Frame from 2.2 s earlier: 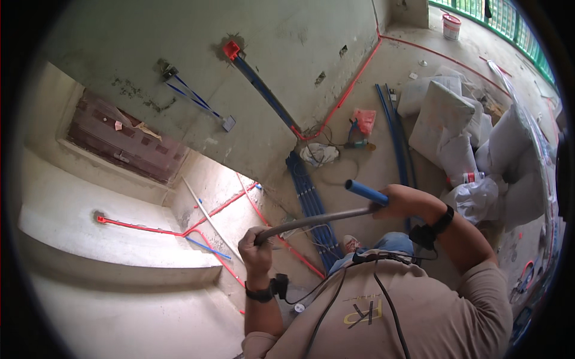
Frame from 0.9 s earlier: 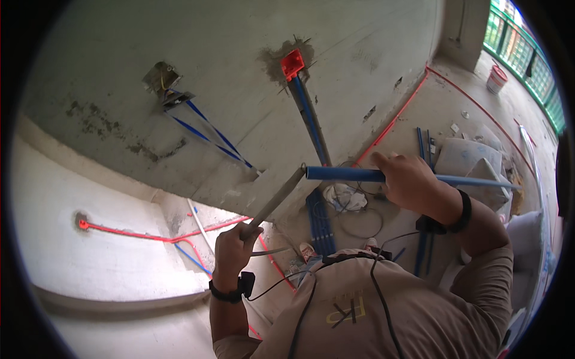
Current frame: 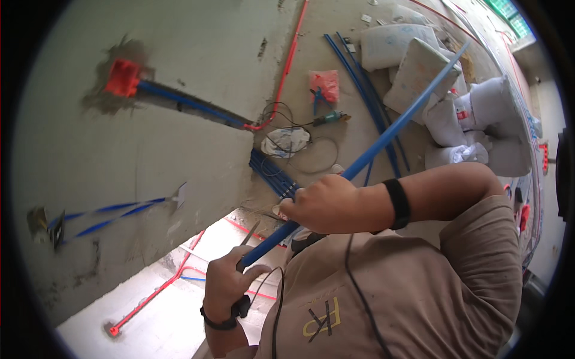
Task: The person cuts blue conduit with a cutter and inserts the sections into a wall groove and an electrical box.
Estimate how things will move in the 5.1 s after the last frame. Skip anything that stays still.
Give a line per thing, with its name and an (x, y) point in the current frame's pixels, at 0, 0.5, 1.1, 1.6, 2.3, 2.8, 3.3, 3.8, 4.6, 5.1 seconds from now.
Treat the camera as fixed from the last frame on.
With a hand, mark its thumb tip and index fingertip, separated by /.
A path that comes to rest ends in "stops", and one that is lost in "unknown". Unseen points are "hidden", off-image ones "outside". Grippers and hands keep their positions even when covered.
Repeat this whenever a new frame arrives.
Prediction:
long blue conduit pipe: (359, 164) (398, 144) (379, 156) (382, 148) (352, 169) (257, 233) (205, 302) (159, 269) (140, 296) (169, 219)
metal pipe bending spring: (248, 235) (269, 217) (237, 261) (267, 232) hidden hidden hidden hidden hidden hidden
left hand: (269, 267)/(251, 254) (287, 230)/(272, 212) (303, 226)/(291, 207) (274, 243)/(254, 241) (282, 233)/(254, 236) (249, 249)/(206, 254) (204, 308)/(162, 313) (152, 274)/(145, 272) (137, 286)/(145, 267) (188, 223)/(180, 234)
right hand: (309, 218)/(298, 207) (351, 186)/(340, 184) (335, 198)/(328, 196) (349, 187)/(341, 184) (311, 209)/(310, 194) (297, 224)/(307, 205) (247, 293)/(259, 272) (196, 279)/(212, 265) (160, 337)/(175, 314) (182, 258)/(215, 231)

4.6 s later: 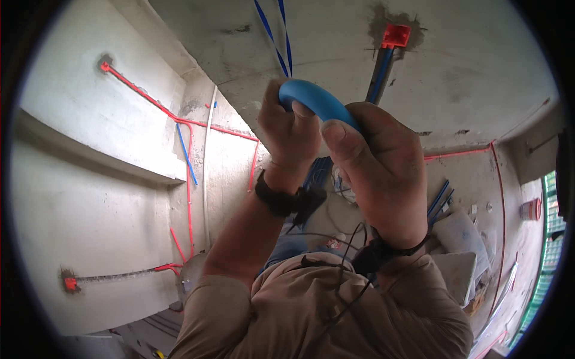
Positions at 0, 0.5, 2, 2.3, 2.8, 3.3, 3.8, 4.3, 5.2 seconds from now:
long blue conduit pipe: (310, 94) (380, 124) (451, 208) (436, 288) hidden hidden hidden outside (376, 204)
metal pipe bending spring: hidden hidden hidden hidden (367, 254) outside (336, 352) (336, 352) hidden
left hand: (307, 89)/(301, 93) (356, 134)/(336, 126) (372, 169)/(360, 162) (364, 206)/(361, 197) (358, 233)/(348, 226) (346, 293)/(341, 282) (343, 330)/(353, 324) (344, 262)/(345, 254) (127, 92)/(142, 103)
right hand: (326, 125)/(323, 138) (407, 150)/(403, 165) (426, 271)/(414, 272) (389, 333)/(373, 333) unknown

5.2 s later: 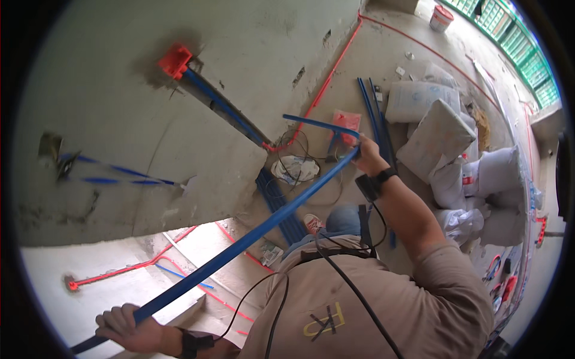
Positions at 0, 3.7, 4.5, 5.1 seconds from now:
long blue conduit pipe: (292, 206) (252, 161) (247, 174) (254, 170)
left hand: (99, 330)/(110, 328) (230, 97)/(234, 106) (235, 115)/(236, 123) (269, 152)/(267, 155)
right hand: (360, 132)/(355, 139) (277, 151)/(276, 152) (297, 147)/(295, 150) (294, 150)/(292, 153)

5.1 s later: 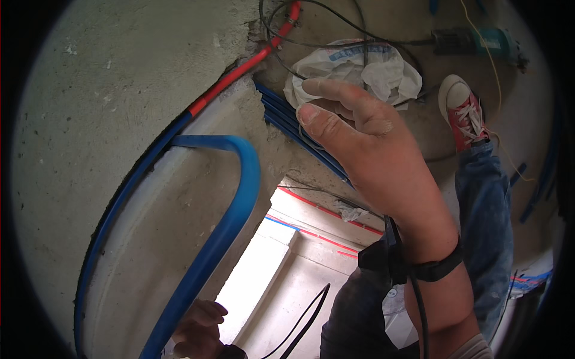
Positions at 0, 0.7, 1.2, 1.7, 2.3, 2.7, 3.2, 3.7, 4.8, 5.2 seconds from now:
long blue conduit pipe: (220, 238) (220, 238) (220, 238) (220, 238) (220, 238) (220, 238) (220, 238) (235, 281) (301, 334) (274, 326)
teal angle grinder: (481, 42) (481, 42) (481, 42) (481, 42) (482, 34) outside outside outside stops
left hand: (180, 358)/(185, 315) (229, 321)/(226, 299) (278, 209)/(258, 170) (313, 200)/(285, 175) (275, 195)/(241, 177) (295, 205)/(275, 195) (251, 163)/(268, 139) (207, 126)/(223, 114) (305, 222)/(329, 218) (291, 224)/(306, 219)
right hand: (305, 113)/(311, 95) (396, 117)/(394, 96) (548, 161)/(543, 172) (524, 71)/(528, 57) (487, 26)/(481, 12) outside outside unknown

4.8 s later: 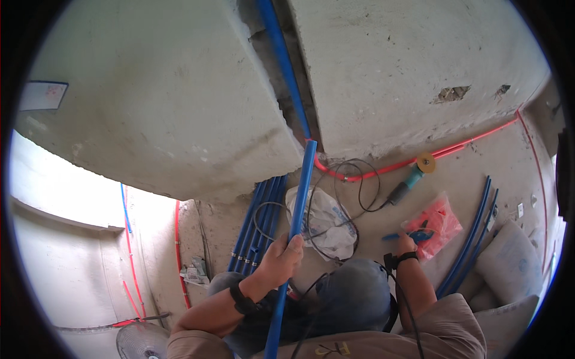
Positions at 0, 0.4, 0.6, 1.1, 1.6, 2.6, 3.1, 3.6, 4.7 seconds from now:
long blue conduit pipe: (284, 287) (256, 273) (250, 273) (249, 285) (276, 292) (303, 186) (307, 138) (305, 132) (292, 123)
blue pipe cutter: (413, 236) (428, 208) (402, 180) (334, 207) (371, 214) hidden hidden hidden hidden
left hand: (299, 238)/(301, 249) (292, 231)/(290, 238) (291, 229)/(286, 233) (303, 243)/(299, 242) (336, 255)/(330, 250) (309, 146)/(316, 158) (302, 129)/(309, 135) (311, 157)/(313, 141) (300, 141)/(309, 146)
right hand: (394, 234)/(405, 239) (418, 225)/(422, 214) (401, 213)/(407, 183) (346, 234)/(350, 211) (368, 227)/(374, 217) (329, 236)/(338, 191) (327, 167)/(330, 140) (322, 156)/(315, 143) (309, 152)/(314, 140)

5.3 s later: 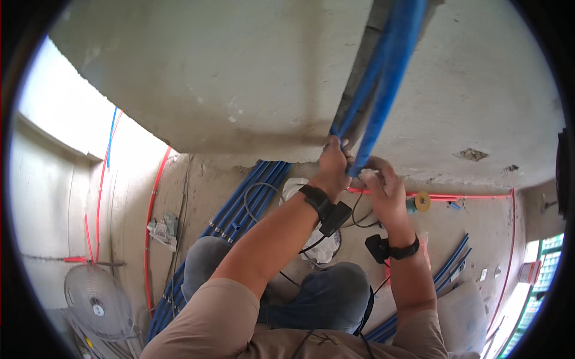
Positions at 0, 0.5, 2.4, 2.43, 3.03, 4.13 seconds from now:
long blue conduit pipe: (382, 103) (252, 138) (278, 293) (278, 292) (313, 79) (374, 78)
blue pipe cutter: hidden (353, 283) (362, 256) (361, 260) (391, 302) hidden
left hand: (332, 136)/(346, 140) (335, 160)/(345, 171) (325, 231)/(324, 246) (325, 223)/(326, 238) (322, 142)/(334, 150) (339, 128)/(343, 134)
right hand: (366, 175)/(366, 164) (344, 292)/(362, 285) (360, 269)/(365, 266) (361, 275)/(366, 273) (343, 213)/(365, 181) (352, 133)/(362, 133)

